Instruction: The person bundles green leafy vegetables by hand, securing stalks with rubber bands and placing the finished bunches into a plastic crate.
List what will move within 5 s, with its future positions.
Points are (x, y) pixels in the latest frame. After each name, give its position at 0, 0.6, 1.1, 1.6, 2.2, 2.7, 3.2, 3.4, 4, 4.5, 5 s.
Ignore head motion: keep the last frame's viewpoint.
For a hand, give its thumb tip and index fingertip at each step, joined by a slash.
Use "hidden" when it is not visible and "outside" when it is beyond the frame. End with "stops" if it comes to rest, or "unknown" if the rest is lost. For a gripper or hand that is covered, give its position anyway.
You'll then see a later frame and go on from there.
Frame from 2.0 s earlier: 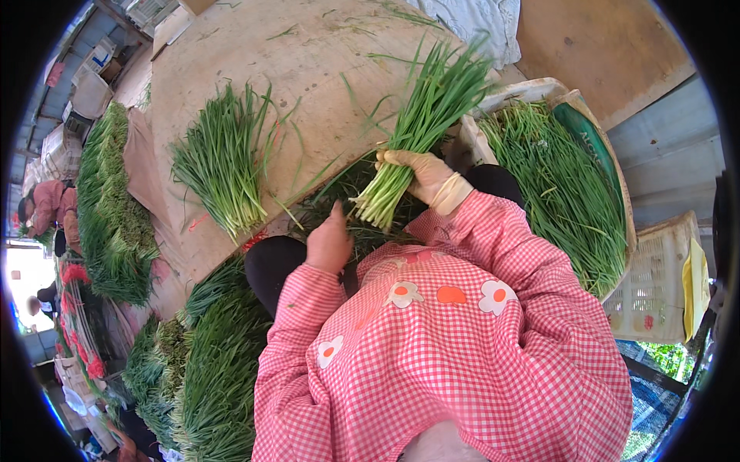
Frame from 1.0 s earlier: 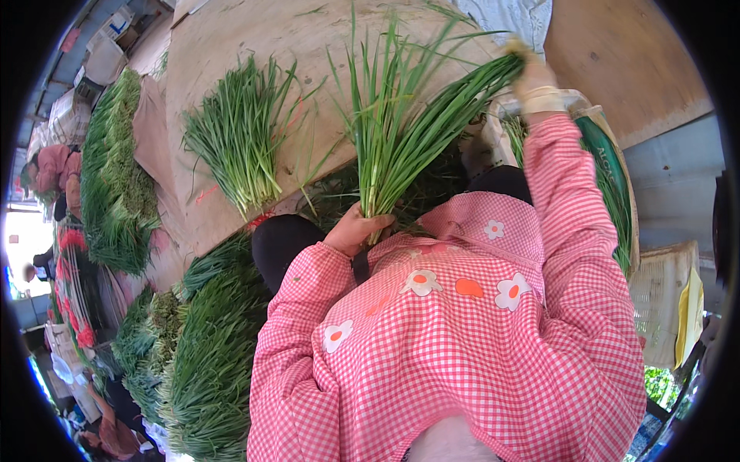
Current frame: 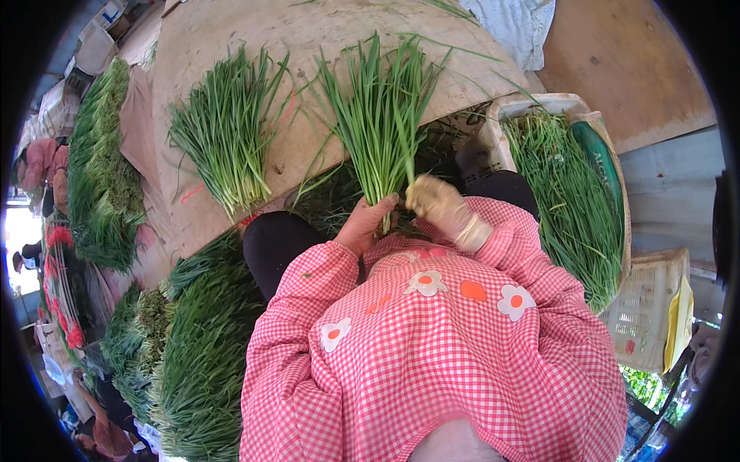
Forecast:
bunch of green garlic chives: (379, 139) (382, 131) (382, 129) (378, 130) (382, 134) (379, 132) (390, 128) (392, 131) (379, 120) (384, 124) (380, 118)
left hand: (393, 197)/(395, 195) (394, 195)/(396, 188) (401, 188)/(403, 188) (387, 178)/(400, 187) (403, 199)/(407, 189) (393, 181)/(407, 185) (415, 204)/(411, 185) (409, 200)/(408, 192) (401, 196)/(400, 192) (401, 196)/(399, 190) (394, 192)/(393, 187)
right hand: (414, 187)/(412, 195) (334, 196)/(327, 182) (417, 80)/(410, 69) (410, 154)/(405, 150) (415, 184)/(406, 165) (396, 223)/(399, 225) (389, 191)/(403, 184) (427, 157)/(426, 159) (415, 171)/(415, 144) (517, 73)/(503, 57) (469, 71)/(459, 80)

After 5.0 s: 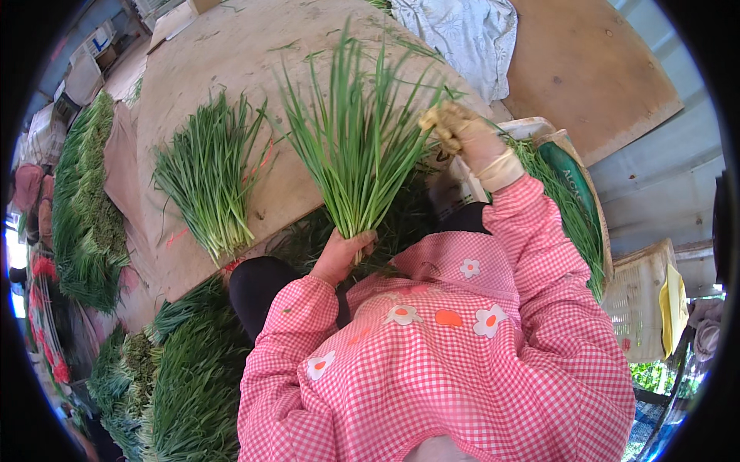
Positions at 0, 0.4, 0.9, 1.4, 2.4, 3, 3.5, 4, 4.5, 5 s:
bunch of green garlic chives: (356, 162) (335, 170) (339, 169) (348, 173) (355, 183) (361, 178) (355, 173) (362, 179) (350, 160) (309, 187)
left hand: (372, 232)/(372, 228) (361, 220)/(360, 213) (370, 226)/(369, 219) (362, 233)/(372, 220) (353, 215)/(378, 214) (381, 239)/(383, 234) (371, 227)/(376, 224) (386, 241)/(391, 238) (378, 223)/(381, 203) (357, 205)/(363, 200)
right hand: (437, 111)/(428, 119) (488, 128)/(476, 132) (356, 213)/(363, 202) (385, 176)/(386, 181) (384, 202)/(373, 197) (389, 190)/(375, 182) (478, 133)/(473, 125) (371, 233)/(351, 225) (394, 212)/(396, 181) (386, 251)/(378, 212)

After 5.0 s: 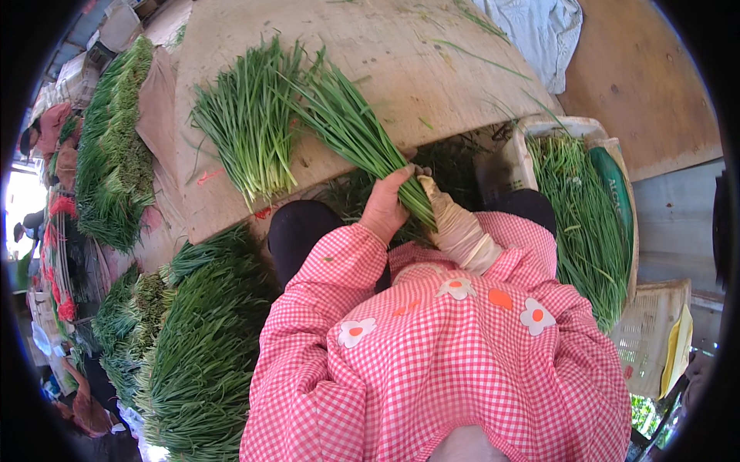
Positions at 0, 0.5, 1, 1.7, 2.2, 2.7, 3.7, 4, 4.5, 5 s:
bunch of green garlic chives: (362, 141) (361, 97) (354, 62) (304, 156) (294, 158) (327, 154) (394, 139) (396, 146) (394, 147) (377, 140)
left hand: (409, 168)/(416, 164) (421, 151)/(417, 134) (391, 85)/(383, 70) (312, 137)/(301, 118) (308, 146)/(307, 128) (351, 153)/(345, 124) (401, 192)/(407, 189) (389, 193)/(406, 188) (409, 202)/(420, 206) (402, 199)/(412, 197)
right hand: (431, 221)/(430, 179) (426, 152)/(428, 119) (392, 94)/(394, 58) (415, 185)/(401, 194) (471, 183)/(469, 153) (444, 197)/(442, 177) (413, 203)/(405, 215) (429, 190)/(410, 209) (426, 197)/(406, 223) (426, 230)/(434, 231)

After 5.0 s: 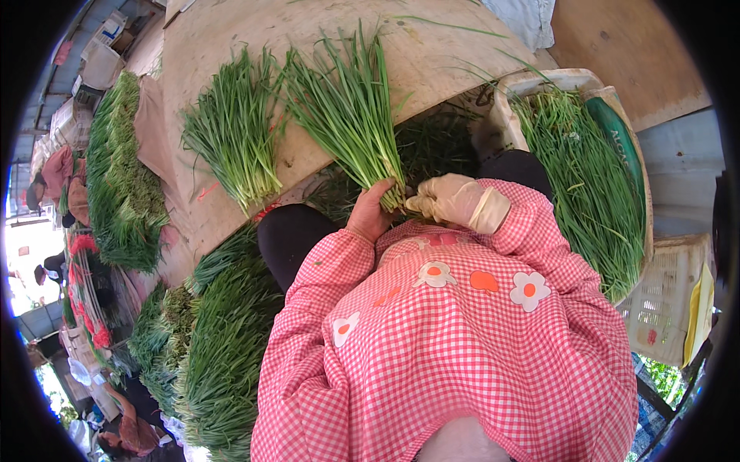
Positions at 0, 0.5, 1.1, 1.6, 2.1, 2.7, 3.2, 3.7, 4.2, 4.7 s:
bunch of green garlic chives: (355, 127) (367, 128) (371, 132) (373, 127) (378, 129) (384, 131) (387, 109) (387, 100) (395, 106) (387, 120)
left hand: (388, 180)/(400, 176) (401, 190)/(405, 177) (391, 190)/(402, 188) (384, 181)/(400, 180) (401, 188)/(407, 185) (412, 188)/(411, 186) stops
right hand: (415, 208)/(426, 207) (400, 177)/(397, 155) (411, 228)/(416, 225) (408, 200)/(399, 181) (400, 226)/(404, 224) (467, 197)/(461, 171) (357, 125)/(358, 96) (358, 119)/(368, 109) (407, 132)/(405, 150) (425, 206)/(421, 194)

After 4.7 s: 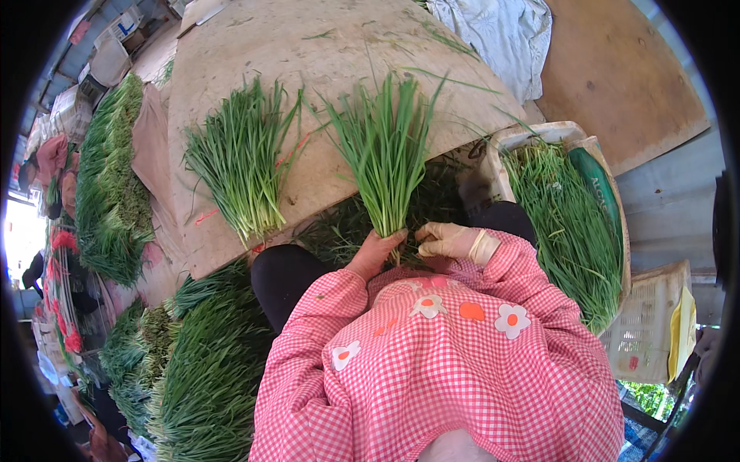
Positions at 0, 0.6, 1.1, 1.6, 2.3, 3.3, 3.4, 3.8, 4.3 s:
bunch of green garlic chives: (385, 167) (405, 157) (384, 158) (303, 132) (404, 148) (282, 175) (281, 177) (281, 173) (340, 153)
left hand: (403, 232)/(404, 231) (416, 239)/(415, 235) (405, 224)/(404, 222) (370, 189)/(368, 192) (405, 231)/(393, 216) (318, 172)/(312, 157) (313, 170)/(307, 158) (344, 180)/(337, 167) (362, 181)/(372, 169)
right hand: (417, 251)/(413, 240) (428, 142)/(434, 140) (504, 68)/(488, 74) (430, 214)/(433, 209) (389, 183)/(384, 184) (403, 225)/(413, 219) (418, 173)/(406, 181) (407, 162)/(388, 174) (374, 218)/(373, 221)

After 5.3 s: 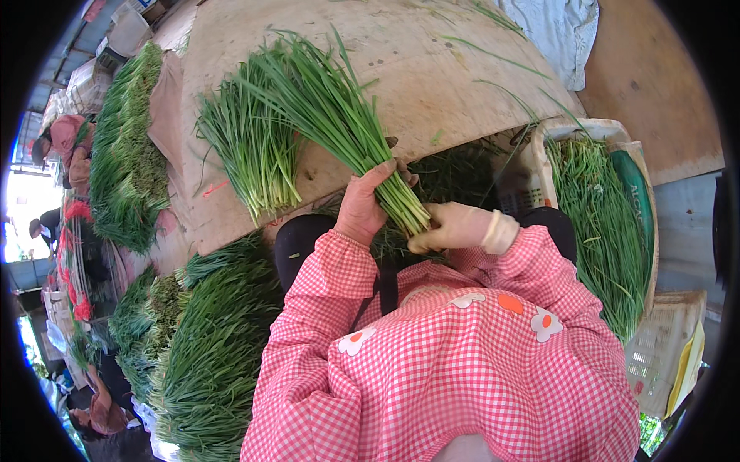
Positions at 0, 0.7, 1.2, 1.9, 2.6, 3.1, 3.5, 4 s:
bunch of green garlic chives: (345, 133) (335, 128) (405, 124) (437, 137) (439, 139) (453, 135) (478, 21) (271, 123)
left hand: (389, 164)/(391, 142) (385, 160)/(385, 140) (430, 200)/(432, 181) (446, 216)/(444, 207) (444, 211)/(443, 208) (454, 217)/(451, 191) (448, 113)/(430, 72) (309, 114)/(320, 93)
right hand: (413, 247)/(424, 234) (416, 217)/(426, 227) (430, 189)/(424, 183) (474, 140)/(485, 113) (512, 86)/(505, 98) (454, 195)/(449, 163) (425, 88)/(421, 66) (382, 135)/(372, 116)

